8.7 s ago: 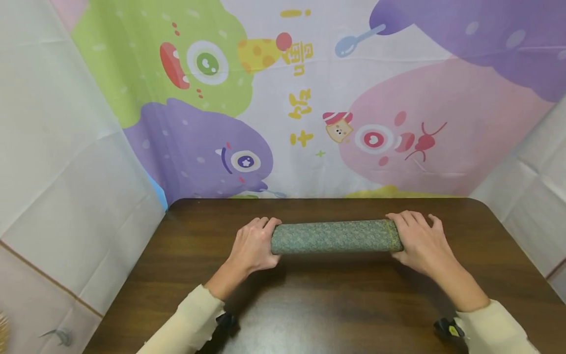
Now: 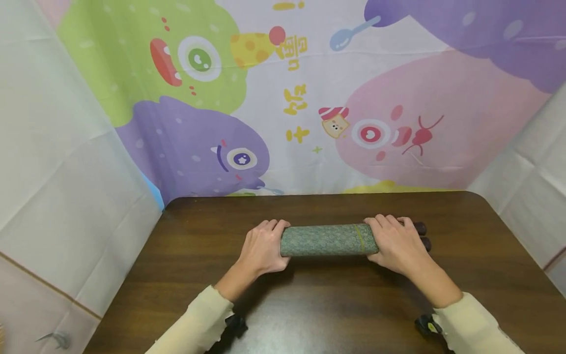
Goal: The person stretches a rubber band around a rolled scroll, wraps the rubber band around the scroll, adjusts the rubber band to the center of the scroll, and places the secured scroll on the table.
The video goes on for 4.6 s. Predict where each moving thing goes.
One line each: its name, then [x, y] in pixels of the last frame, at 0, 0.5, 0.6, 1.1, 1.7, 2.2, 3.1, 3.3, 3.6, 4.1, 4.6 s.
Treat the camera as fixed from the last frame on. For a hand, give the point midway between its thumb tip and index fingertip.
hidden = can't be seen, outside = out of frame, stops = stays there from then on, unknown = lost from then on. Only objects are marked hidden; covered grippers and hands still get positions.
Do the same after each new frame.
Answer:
green patterned rolled scroll: [338, 240] [341, 243] [341, 241] [345, 241] [339, 238] [347, 240] [328, 237] [327, 237] [323, 230] [322, 227] [322, 232]
yellow rubber band: [361, 238] hidden hidden hidden [354, 237] [346, 237] [332, 237] [332, 237] [328, 230] [328, 227] [328, 232]
left hand: [286, 237] [287, 239] [288, 239] [291, 239] [287, 237] [293, 238] [277, 233] [277, 234] [275, 229] [278, 227] [283, 233]
right hand: [358, 235] [353, 239] [353, 238] [347, 239] [354, 234] [342, 239] [357, 235] [358, 235] [354, 229] [351, 225] [349, 230]

